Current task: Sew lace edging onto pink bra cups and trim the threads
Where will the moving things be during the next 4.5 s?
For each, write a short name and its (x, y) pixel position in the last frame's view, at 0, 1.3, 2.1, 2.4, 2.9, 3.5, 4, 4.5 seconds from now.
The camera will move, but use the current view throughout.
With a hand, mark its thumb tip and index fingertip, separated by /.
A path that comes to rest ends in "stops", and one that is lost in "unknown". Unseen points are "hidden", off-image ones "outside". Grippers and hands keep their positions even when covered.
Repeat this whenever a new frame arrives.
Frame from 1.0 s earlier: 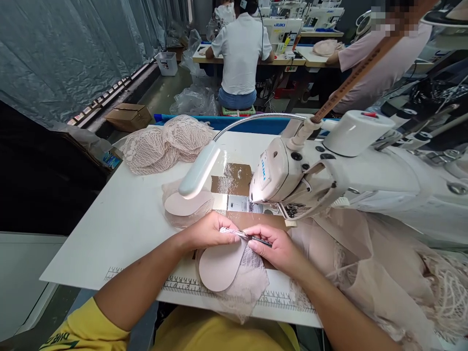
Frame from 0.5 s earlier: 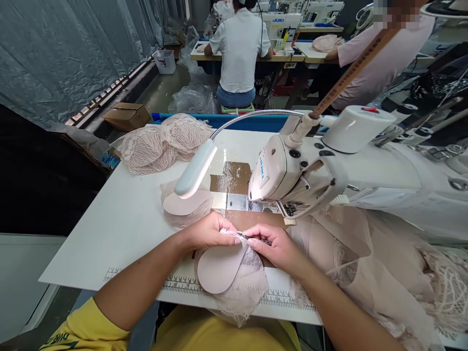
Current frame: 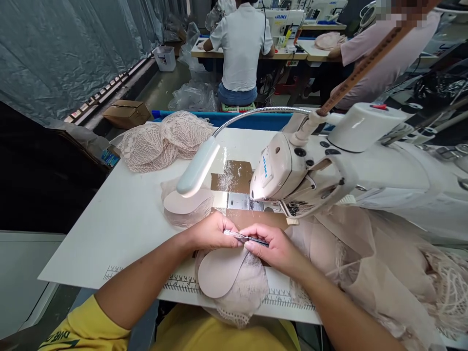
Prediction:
metal thread snips: (252, 240) (250, 224) (259, 243) (258, 241) (254, 232) (248, 238) stops
left hand: (246, 246)/(230, 247) (247, 241)/(234, 248) (209, 260)/(217, 241) (234, 253)/(230, 249) (242, 241)/(240, 241) (243, 242)/(239, 244) (239, 241)/(237, 244) (242, 245)/(236, 246)
right hand: (246, 244)/(238, 238) (249, 232)/(245, 220) (252, 250)/(255, 252) (248, 246)/(249, 250) (250, 237)/(245, 231) (244, 241)/(237, 237) (244, 243)/(236, 235) (245, 238)/(239, 237)

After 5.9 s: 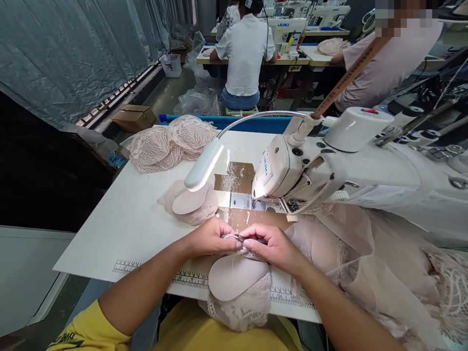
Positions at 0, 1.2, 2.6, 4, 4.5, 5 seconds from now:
pink lace bra cup: (239, 280) (239, 291) (265, 283) (264, 283) (267, 290) (267, 290)
pink lace bra cup: (189, 203) (194, 210) (208, 264) (211, 268) (204, 255) (208, 255)
metal thread snips: (250, 240) (239, 272) (250, 216) (246, 231) (246, 226) (241, 224)
left hand: (244, 245)/(226, 250) (206, 200)/(207, 187) (235, 235)/(233, 235) (229, 244)/(228, 241) (222, 226)/(218, 228) (232, 229)/(226, 233)
right hand: (245, 242)/(239, 240) (249, 265)/(245, 272) (251, 219)/(245, 220) (234, 234)/(233, 229) (234, 231)/(233, 225) (238, 229)/(233, 221)

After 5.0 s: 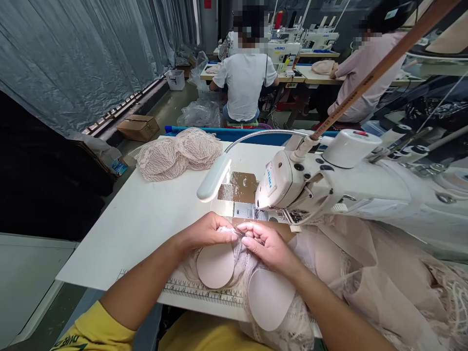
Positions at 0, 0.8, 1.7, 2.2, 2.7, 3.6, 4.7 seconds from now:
pink lace bra cup: (273, 300) (273, 300) (273, 300) (273, 300) (274, 305) (168, 157) (196, 146)
pink lace bra cup: (214, 265) (218, 272) (221, 271) (219, 272) (216, 273) (142, 162) (158, 158)
metal thread snips: (246, 234) (249, 238) (252, 225) (245, 237) (290, 259) (164, 188) hidden
left hand: (238, 239)/(231, 243) (241, 241)/(235, 245) (240, 242)/(235, 245) (242, 242)/(229, 249) (231, 259)/(233, 246) (107, 160)/(125, 151) (261, 261)/(263, 229)
right hand: (243, 239)/(237, 231) (236, 243)/(234, 234) (253, 227)/(247, 225) (241, 239)/(240, 241) (279, 266)/(279, 254) (168, 185)/(163, 183) (349, 298)/(329, 273)

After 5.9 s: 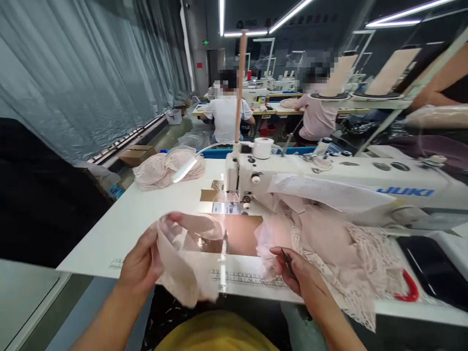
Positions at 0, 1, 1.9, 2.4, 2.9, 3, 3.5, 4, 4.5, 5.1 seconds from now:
metal thread snips: (287, 263) hidden (257, 245) stops
pink lace bra cup: (178, 268) (155, 305) (213, 324) (219, 285) (196, 341) (204, 331) (203, 292) (206, 287) (203, 250) (194, 267)
pink lace bra cup: (201, 227) (128, 240) stops
left hand: (158, 226)/(170, 220) (166, 290)/(187, 268) (212, 320)/(201, 326) (203, 273)/(205, 275) (201, 329)/(215, 266) (199, 319)/(216, 289) (201, 281)/(201, 295) (199, 294)/(198, 290) (190, 264)/(208, 250) (181, 276)/(192, 230)
right hand: (289, 255)/(270, 251) (204, 259)/(201, 254) (224, 308)/(212, 263) (246, 275)/(238, 271) (198, 330)/(207, 337) (204, 318)/(210, 322) (222, 279)/(214, 274) (211, 270)/(223, 289) (210, 249)/(212, 261) (199, 259)/(207, 263)

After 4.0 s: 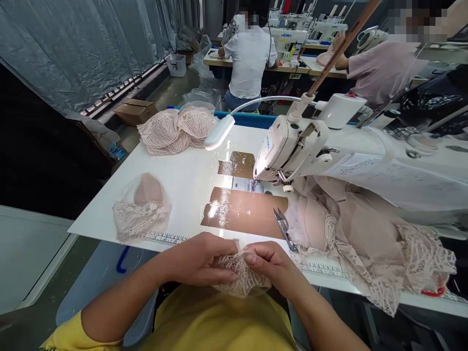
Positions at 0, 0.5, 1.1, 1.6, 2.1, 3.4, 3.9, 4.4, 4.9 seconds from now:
pink lace bra cup: (240, 272) (237, 224) (224, 240) (225, 233) (229, 234) (244, 179) (249, 179) (248, 173) (244, 174)
left hand: (235, 280)/(230, 274) (226, 250)/(238, 232) (217, 264)/(223, 210) (226, 245)/(226, 234) (230, 232)/(227, 238) (255, 204)/(247, 211) (253, 195)/(257, 193) (252, 192)/(253, 193) (248, 191)/(253, 183)
right hand: (247, 256)/(257, 274) (249, 235)/(247, 246) (236, 245)/(241, 248) (234, 233)/(241, 243) (237, 230)/(237, 231) (264, 206)/(257, 213) (264, 203)/(253, 196) (265, 204)/(253, 198) (265, 201)/(253, 193)

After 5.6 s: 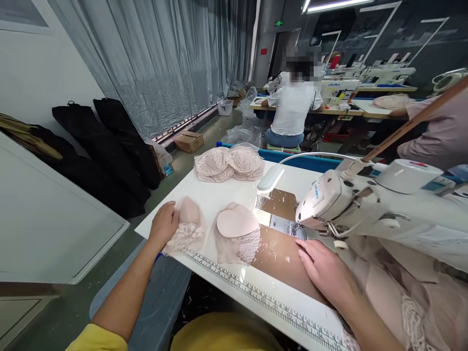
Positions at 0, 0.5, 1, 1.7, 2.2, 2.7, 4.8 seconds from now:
pink lace bra cup: (237, 232) (237, 232) (201, 218) stops
pink lace bra cup: (186, 224) (242, 274) (467, 343) (267, 310) (265, 306) (258, 286) (232, 216)
left hand: (182, 209)/(178, 212) (232, 257)/(234, 264) (216, 241)/(215, 222) (253, 329)/(277, 275) (247, 299)/(256, 287) (231, 253)/(245, 256) (230, 196)/(225, 204)
right hand: (304, 248)/(294, 243) (260, 295)/(253, 249) outside/(460, 347) (268, 296)/(263, 302) (292, 288)/(299, 292) (282, 290)/(283, 299) (322, 264)/(315, 265)

